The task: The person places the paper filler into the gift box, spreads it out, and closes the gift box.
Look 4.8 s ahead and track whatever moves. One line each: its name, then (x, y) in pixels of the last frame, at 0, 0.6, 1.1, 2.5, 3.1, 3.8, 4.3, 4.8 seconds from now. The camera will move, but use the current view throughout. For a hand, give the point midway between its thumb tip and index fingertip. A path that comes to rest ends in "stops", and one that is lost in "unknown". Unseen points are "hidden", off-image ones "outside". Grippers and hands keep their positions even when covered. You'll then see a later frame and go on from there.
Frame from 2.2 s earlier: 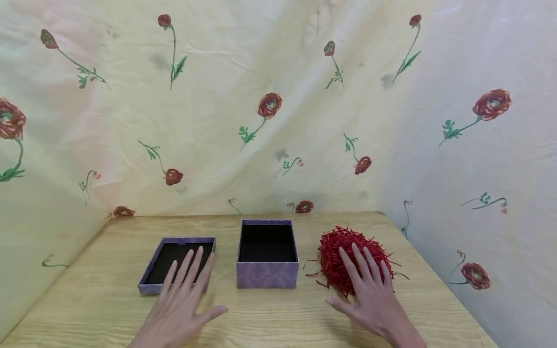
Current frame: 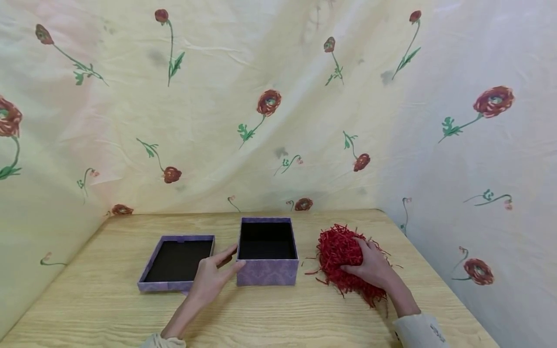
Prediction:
red shredded paper filler: (349, 259) (350, 261) (350, 257) (317, 231) (287, 226) (266, 233) (261, 235) (259, 239)
right hand: (357, 254) (362, 255) (365, 250) (334, 222) (303, 219) (283, 223) (274, 229) (268, 236)

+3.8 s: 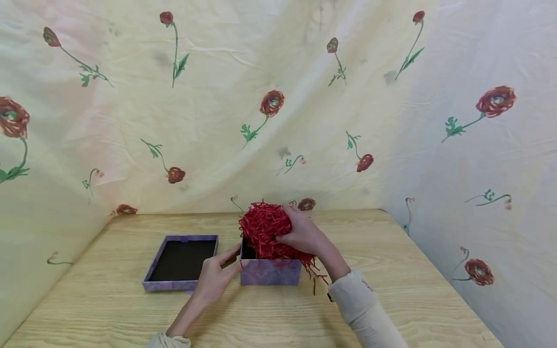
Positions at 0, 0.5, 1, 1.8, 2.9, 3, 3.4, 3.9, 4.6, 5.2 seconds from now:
red shredded paper filler: (270, 233) (264, 235) (262, 239) (259, 243) (270, 243) stops
single red paper strand: hidden hidden hidden hidden (331, 287) (331, 287) (331, 287) (331, 287) (330, 288) (328, 274)
right hand: (286, 223) (278, 229) (271, 236) (267, 244) (296, 228) (306, 227) (332, 249) (347, 290) (346, 302) (344, 278)

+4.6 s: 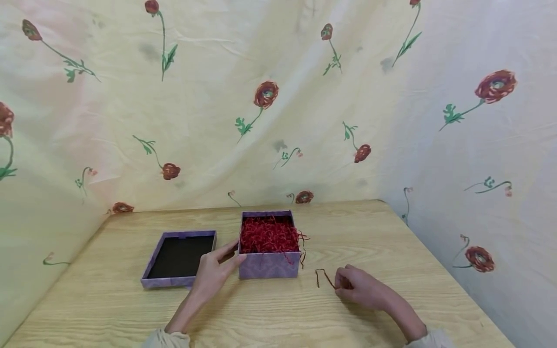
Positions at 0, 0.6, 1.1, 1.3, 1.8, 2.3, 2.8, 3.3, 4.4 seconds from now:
single red paper strand: (329, 279) (326, 266) (308, 249) (304, 247) (275, 206) hidden hidden hidden hidden
right hand: (345, 292) (342, 269) (323, 243) (313, 234) (288, 205) (269, 220) (277, 217) (300, 234) (300, 255)

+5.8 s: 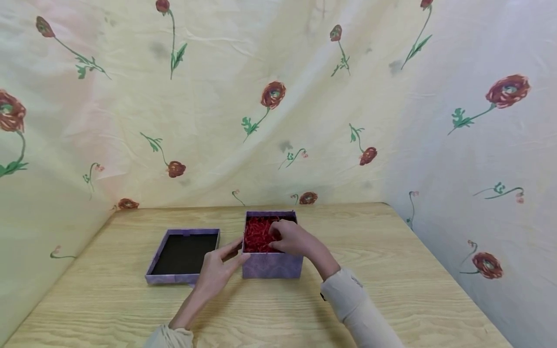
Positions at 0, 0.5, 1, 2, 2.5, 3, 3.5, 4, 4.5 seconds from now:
right hand: (278, 242) (277, 247) (277, 243) (279, 252) (278, 256) (280, 242) (286, 216) (266, 233) (266, 236)

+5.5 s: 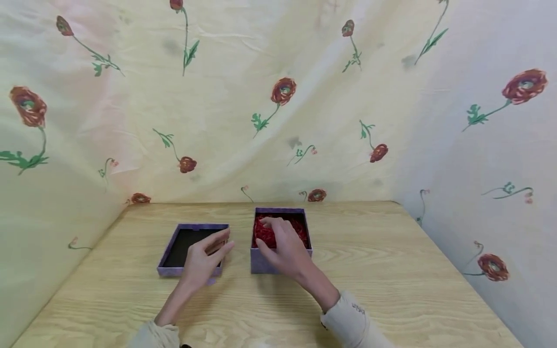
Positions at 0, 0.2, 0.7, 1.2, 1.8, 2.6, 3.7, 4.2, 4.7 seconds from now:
purple gift box lid with ribbon bow: (192, 249) (192, 249) (192, 249) (192, 249) (195, 250) (195, 249) (195, 247) (194, 241) (201, 231)
left hand: (240, 238) (223, 237) (193, 237) (179, 241) (177, 258) (181, 261) (178, 255) (173, 251) (179, 237)
right hand: (268, 231) (259, 234) (236, 246) (227, 253) (227, 255) (225, 256) (226, 251) (228, 245) (237, 234)

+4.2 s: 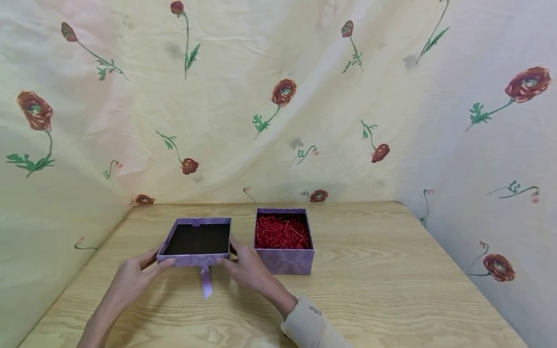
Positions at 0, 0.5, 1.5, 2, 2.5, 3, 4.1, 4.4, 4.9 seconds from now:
purple gift box lid with ribbon bow: (196, 242) (202, 231) (240, 206) (260, 201) (270, 205) (277, 218) (283, 220) stops
left hand: (176, 252) (181, 237) (221, 207) (234, 206) (244, 199) (254, 193) (267, 189) stops
right hand: (230, 246) (238, 235) (281, 221) (306, 210) (320, 202) (319, 198) (316, 197) (316, 199) (314, 203)

